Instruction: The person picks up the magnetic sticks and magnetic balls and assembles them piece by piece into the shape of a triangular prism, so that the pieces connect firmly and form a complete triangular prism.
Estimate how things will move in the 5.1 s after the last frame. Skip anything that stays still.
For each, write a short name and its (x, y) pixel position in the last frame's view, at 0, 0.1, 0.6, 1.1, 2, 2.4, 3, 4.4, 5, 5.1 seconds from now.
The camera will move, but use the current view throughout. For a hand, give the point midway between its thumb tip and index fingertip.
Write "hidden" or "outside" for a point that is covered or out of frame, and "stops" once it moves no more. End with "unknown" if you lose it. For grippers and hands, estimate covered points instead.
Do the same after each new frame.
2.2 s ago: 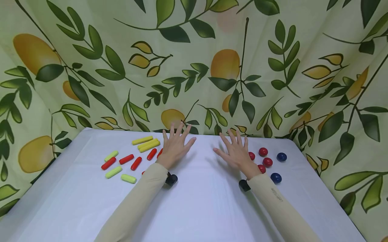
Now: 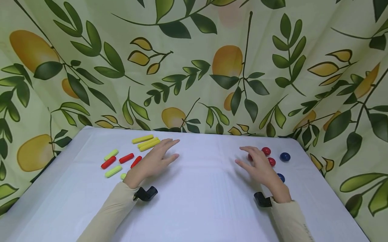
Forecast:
red magnetic stick: (146, 172) (146, 172) (146, 172) (146, 172) (156, 169) (161, 167) (163, 167) (185, 176) (193, 179) (193, 179)
red magnetic ball: (264, 169) (264, 169) (264, 169) (264, 169) (251, 167) (245, 166) (241, 166) (221, 171) (213, 177) (212, 179)
left hand: (180, 149) (179, 150) (172, 161) (164, 167) (162, 172) (165, 172) (166, 171) (188, 180) (195, 184) (196, 185)
right hand: (241, 155) (242, 156) (249, 163) (257, 171) (250, 169) (245, 168) (241, 169) (221, 174) (212, 181) (211, 182)

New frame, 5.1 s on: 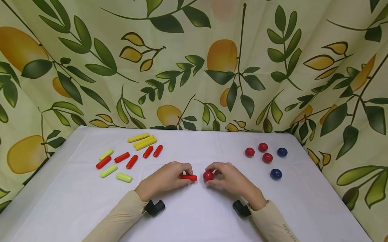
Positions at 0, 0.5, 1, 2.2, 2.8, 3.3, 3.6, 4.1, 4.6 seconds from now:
red magnetic stick: (189, 177) (192, 180) (191, 182) (193, 183) (195, 182) (196, 180) (199, 181) stops
red magnetic ball: (208, 176) (205, 178) (203, 182) (198, 192) (197, 192) (194, 192) (190, 190) (189, 188) (187, 181)
red magnetic ball: (249, 153) (249, 153) (249, 153) (249, 153) (249, 153) (249, 152) (248, 154) (240, 161) (229, 165)
left hand: (193, 183) (195, 184) (194, 185) (194, 184) (198, 186) (199, 198) (197, 197) (195, 193) (193, 186)
right hand: (207, 180) (204, 183) (204, 185) (234, 161) (244, 156) (247, 155) (248, 157) (241, 162) (229, 168)

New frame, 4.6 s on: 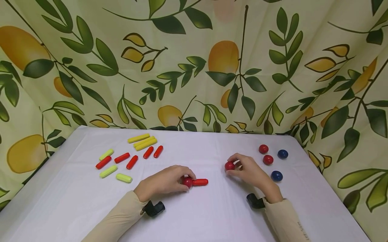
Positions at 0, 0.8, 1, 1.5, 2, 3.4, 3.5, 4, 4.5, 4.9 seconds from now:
red magnetic ball: (230, 167) (216, 177) (213, 180) (212, 180) hidden hidden (211, 180) (210, 181) stops
red magnetic stick: (158, 152) (158, 152) (158, 152) (158, 152) (158, 152) (158, 154) (160, 154) (163, 160) (170, 161) (177, 162)
left hand: (193, 187) (193, 187) (193, 187) (192, 186) (184, 176) (163, 156) (164, 157) (166, 162) (172, 163) (179, 164)
right hand: (230, 169) (215, 181) (211, 182) (211, 184) unknown

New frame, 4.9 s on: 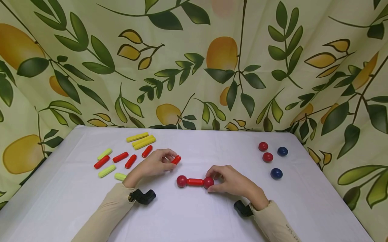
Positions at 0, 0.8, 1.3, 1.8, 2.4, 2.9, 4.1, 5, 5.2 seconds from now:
red magnetic stick: (195, 182) (195, 182) (195, 183) (194, 183) (192, 184) (188, 187) stops
red magnetic ball: (209, 182) (208, 182) (208, 183) (208, 185) (204, 190) (198, 198) (194, 202) stops
red magnetic stick: (176, 161) (183, 167) (184, 168) (185, 169) (188, 168) (191, 171) stops
left hand: (177, 163) (185, 166) (187, 167) (186, 171) (184, 179) stops
right hand: (208, 187) (208, 187) (208, 188) (208, 189) (208, 190) (216, 178) (248, 170) (268, 175) (269, 176)

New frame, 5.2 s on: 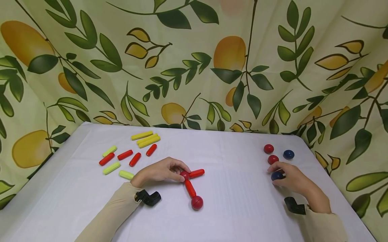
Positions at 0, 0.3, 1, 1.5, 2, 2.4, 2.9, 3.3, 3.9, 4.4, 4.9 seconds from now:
red magnetic stick: (190, 189) (191, 189) (189, 189) (187, 190) (187, 190) (187, 189) (187, 185) (189, 177) stops
red magnetic ball: (184, 176) (185, 176) (185, 176) (185, 176) (185, 176) (186, 175) (190, 172) (195, 167) stops
red magnetic ball: (196, 202) (197, 203) (193, 204) (190, 205) (189, 206) (187, 205) (183, 199) (183, 190) (184, 187) stops
red magnetic stick: (196, 173) (197, 173) (197, 175) (198, 177) (197, 177) (198, 177) (202, 177) (205, 174) stops
blue magnetic ball: (277, 177) (266, 175) (242, 176) (227, 179) (214, 177) (212, 178) (214, 182) stops
red magnetic stick: (152, 150) (152, 150) (152, 150) (152, 150) (152, 150) (152, 150) (152, 150) (152, 150) (153, 150) (158, 154) (162, 158)
left hand: (188, 178) (189, 178) (188, 178) (189, 178) (189, 177) (189, 176) (187, 168) (173, 154) (161, 152) (163, 155) (165, 161)
right hand: (274, 179) (266, 178) (241, 179) (227, 183) (213, 181) (211, 182) (213, 186) stops

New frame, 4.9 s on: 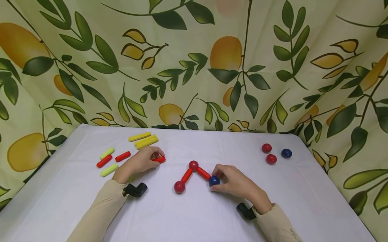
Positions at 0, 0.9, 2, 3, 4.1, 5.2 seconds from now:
red magnetic stick: (159, 159) (179, 163) (195, 179) stops
left hand: (163, 162) (184, 167) (199, 183) (190, 179) (186, 186) (172, 168)

